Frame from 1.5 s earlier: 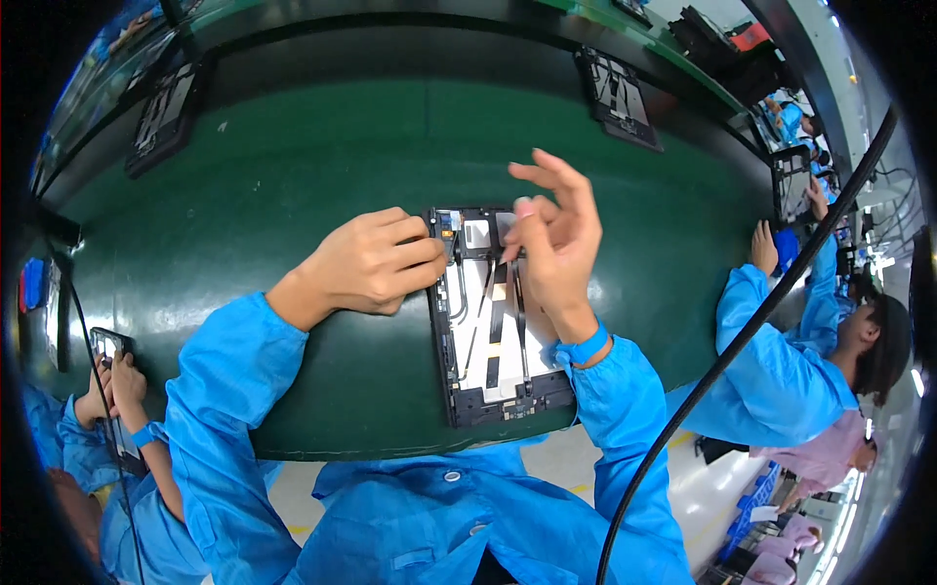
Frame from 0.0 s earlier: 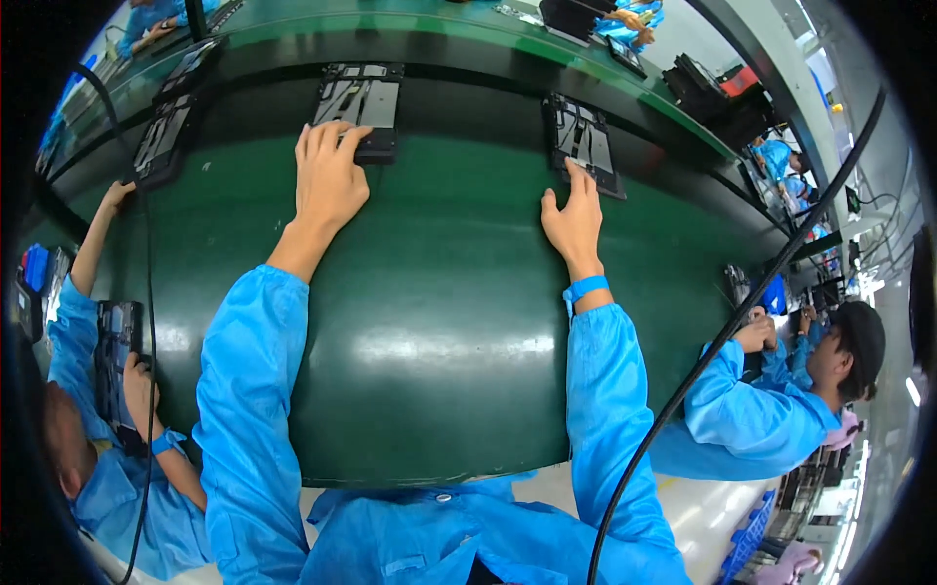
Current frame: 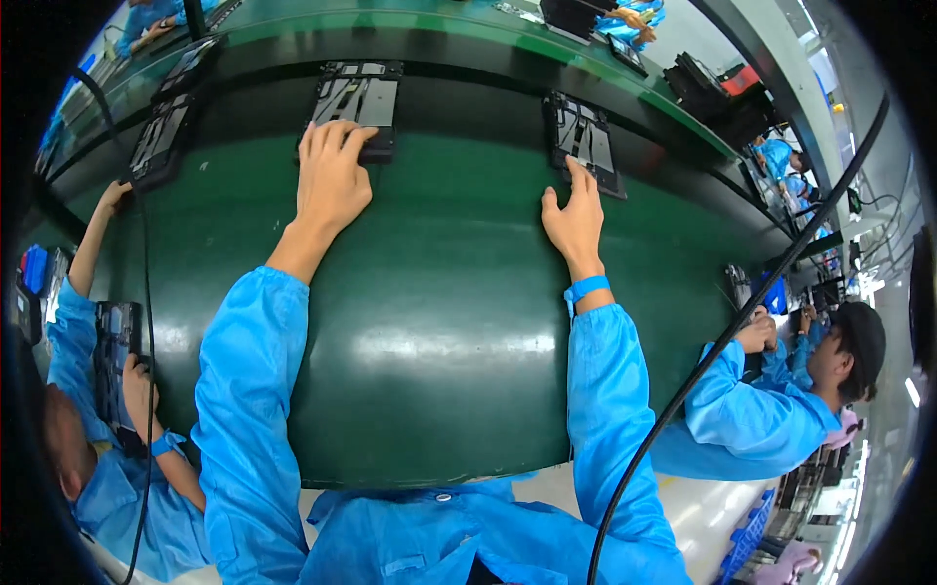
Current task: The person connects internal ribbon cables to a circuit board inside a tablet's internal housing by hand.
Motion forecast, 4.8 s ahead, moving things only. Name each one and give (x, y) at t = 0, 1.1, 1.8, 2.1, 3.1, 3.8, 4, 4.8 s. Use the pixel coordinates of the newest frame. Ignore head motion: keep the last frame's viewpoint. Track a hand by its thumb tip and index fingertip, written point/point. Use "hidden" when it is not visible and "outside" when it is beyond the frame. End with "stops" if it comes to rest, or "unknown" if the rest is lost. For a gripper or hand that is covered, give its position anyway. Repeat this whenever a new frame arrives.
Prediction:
open tablet housing with ribbon cables: (356, 108) (208, 170) stops
open tablet housing with ribbon cables: (583, 142) (590, 132) (577, 139) (579, 135) (580, 138) (568, 154) (569, 167) (445, 374)
left hand: (344, 162)/(365, 127) (378, 177)/(400, 143) (411, 176)/(422, 141) (417, 179)/(423, 151) (425, 195)/(429, 163) (411, 193)/(421, 161) (407, 196)/(424, 169) (406, 283)/(412, 260)
right hand: (552, 191)/(572, 157) (558, 189)/(568, 159) (585, 192)/(583, 174) (590, 183)/(592, 151) (578, 203)/(580, 152) (564, 199)/(572, 164) (557, 216)/(576, 177) (514, 457)/(493, 460)

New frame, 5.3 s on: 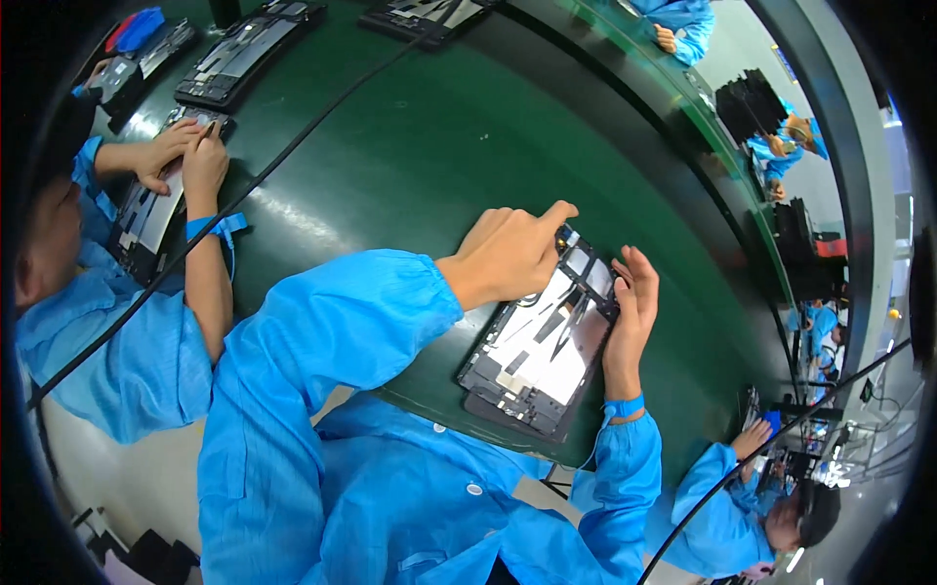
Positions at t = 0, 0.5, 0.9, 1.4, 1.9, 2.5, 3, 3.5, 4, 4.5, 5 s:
open tablet housing with ribbon cables: (545, 333) (565, 302) (588, 291) (602, 302) (610, 301) (591, 304) (586, 309) (583, 304) (582, 307) (579, 312) (577, 313)
left hand: (547, 242)/(569, 214) (565, 280)/(586, 236) (542, 359)/(605, 271) (544, 374)/(614, 324) (547, 397)/(620, 320) (523, 411)/(630, 324) (561, 227)/(584, 198) (542, 247)/(596, 218) (540, 250)/(603, 206) (537, 260)/(601, 208) (537, 263)/(602, 209)
right hand: (618, 282)/(632, 248) (634, 249)/(646, 228) (643, 235)/(652, 217) (660, 240)/(660, 225) (658, 238)/(657, 227) (636, 241)/(633, 232) (624, 245)/(624, 228) (606, 243)/(608, 224) (592, 255)/(601, 248) (585, 258)/(595, 248) (585, 260)/(594, 254)

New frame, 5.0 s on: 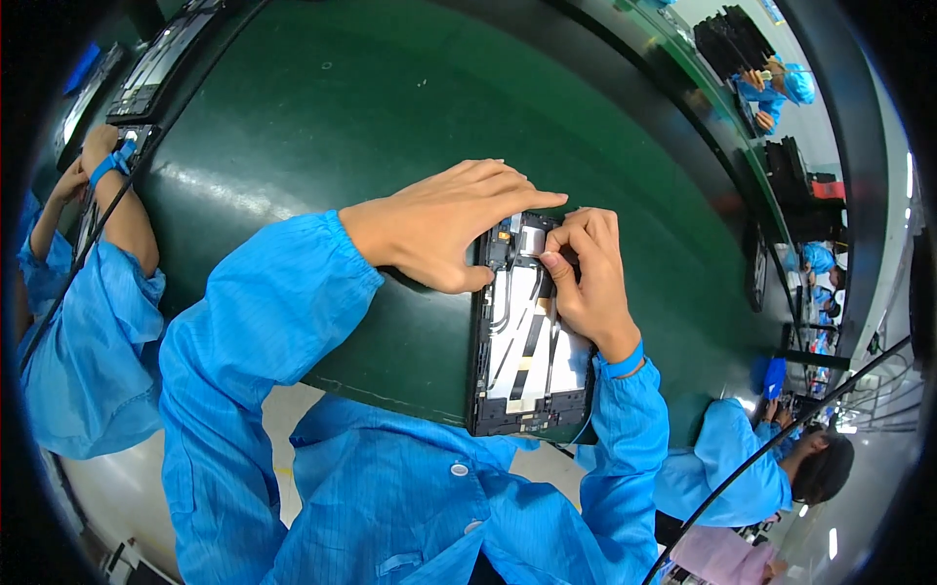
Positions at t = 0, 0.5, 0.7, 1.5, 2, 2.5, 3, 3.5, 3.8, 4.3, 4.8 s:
left hand: (478, 269)/(557, 195) (475, 271)/(564, 211) (476, 270)/(568, 218) (485, 255)/(568, 221) (489, 253)/(570, 214) (492, 251)/(564, 209) (492, 250)/(559, 203) (455, 262)/(476, 264) (452, 279)/(492, 271) (485, 309)/(502, 281) (471, 301)/(490, 281)
right hand: (540, 257)/(551, 250) (546, 254)/(554, 251) (545, 258)/(555, 255) (547, 270)/(555, 266) (543, 277)/(548, 273) (543, 292)/(549, 288) (554, 277)/(558, 273) (541, 294)/(546, 288) (539, 304)/(543, 293) (544, 299)/(555, 290) (552, 300)/(561, 295)

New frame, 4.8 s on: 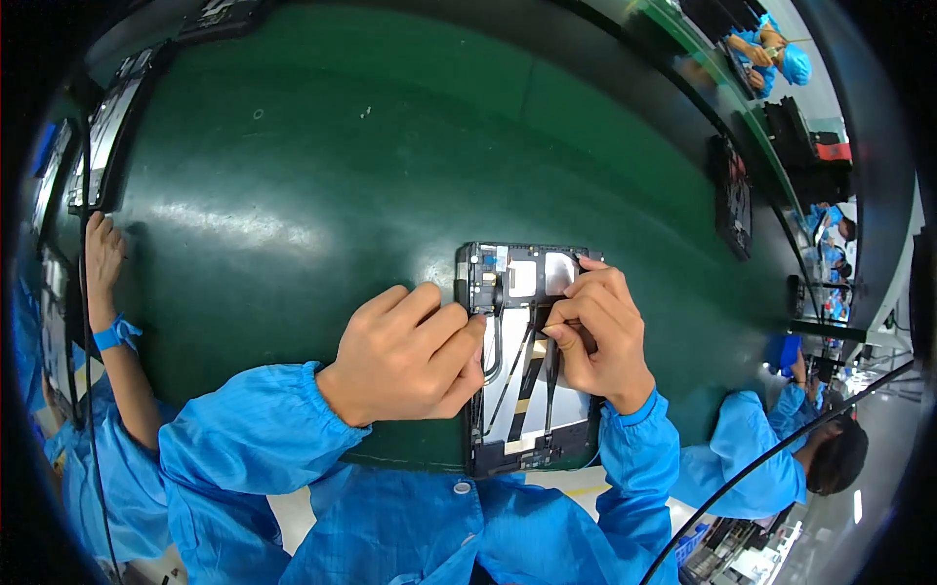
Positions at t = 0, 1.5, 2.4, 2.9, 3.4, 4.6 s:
left hand: (459, 348)/(475, 326) (453, 342)/(481, 322) (452, 342)/(480, 317) (445, 340)/(481, 309) (443, 323)/(479, 303) (503, 331)/(549, 336)
right hand: (548, 327)/(556, 323) (585, 327)/(600, 333) (580, 329)/(611, 331) (581, 305)/(611, 315) stops

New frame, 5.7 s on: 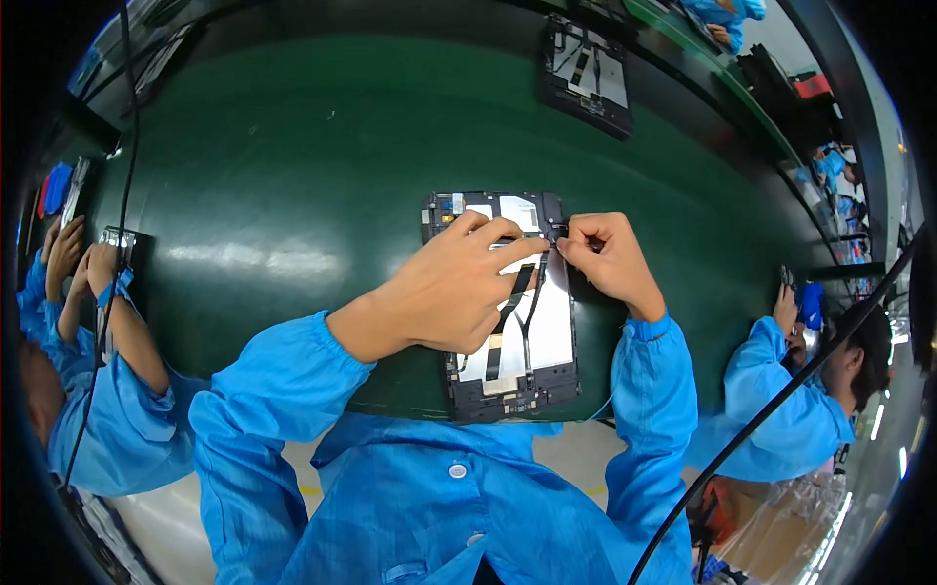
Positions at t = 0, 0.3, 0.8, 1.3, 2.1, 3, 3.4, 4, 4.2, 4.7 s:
left hand: (479, 307)/(509, 283) (479, 310)/(520, 277) (495, 311)/(521, 276) (494, 324)/(515, 293) (540, 372)/(519, 297) (532, 363)/(499, 291) (528, 359)/(503, 285) (535, 335)/(510, 272) (538, 323)/(508, 268) (550, 308)/(522, 260)
right hand: (561, 247)/(587, 258) (556, 244)/(588, 258) (553, 246)/(580, 256) (552, 204)/(552, 219) (514, 217)/(517, 211) (504, 216)/(507, 210) (503, 216)/(504, 208) (523, 217)/(506, 190) (548, 255)/(520, 188) (558, 248)/(518, 196)

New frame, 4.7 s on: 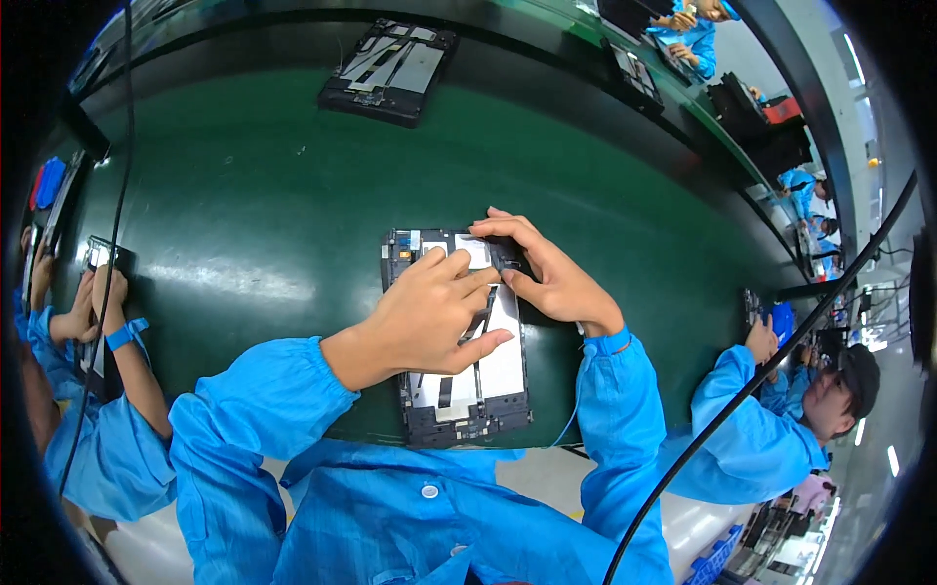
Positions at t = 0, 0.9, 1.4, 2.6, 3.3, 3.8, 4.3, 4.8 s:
left hand: (501, 341)/(476, 295) (432, 261)/(431, 262) (420, 278)/(404, 285) (428, 293)/(409, 297) (437, 330)/(404, 327) (404, 318)/(384, 314) (391, 333)/(380, 331) (395, 401)/(397, 376)
right hand: (513, 284)/(474, 234) (513, 282)/(481, 235) (525, 280)/(499, 240) (462, 352)/(442, 340) (512, 303)/(508, 300) (497, 319)/(474, 311) (454, 339)/(431, 320) (431, 338)/(424, 324)

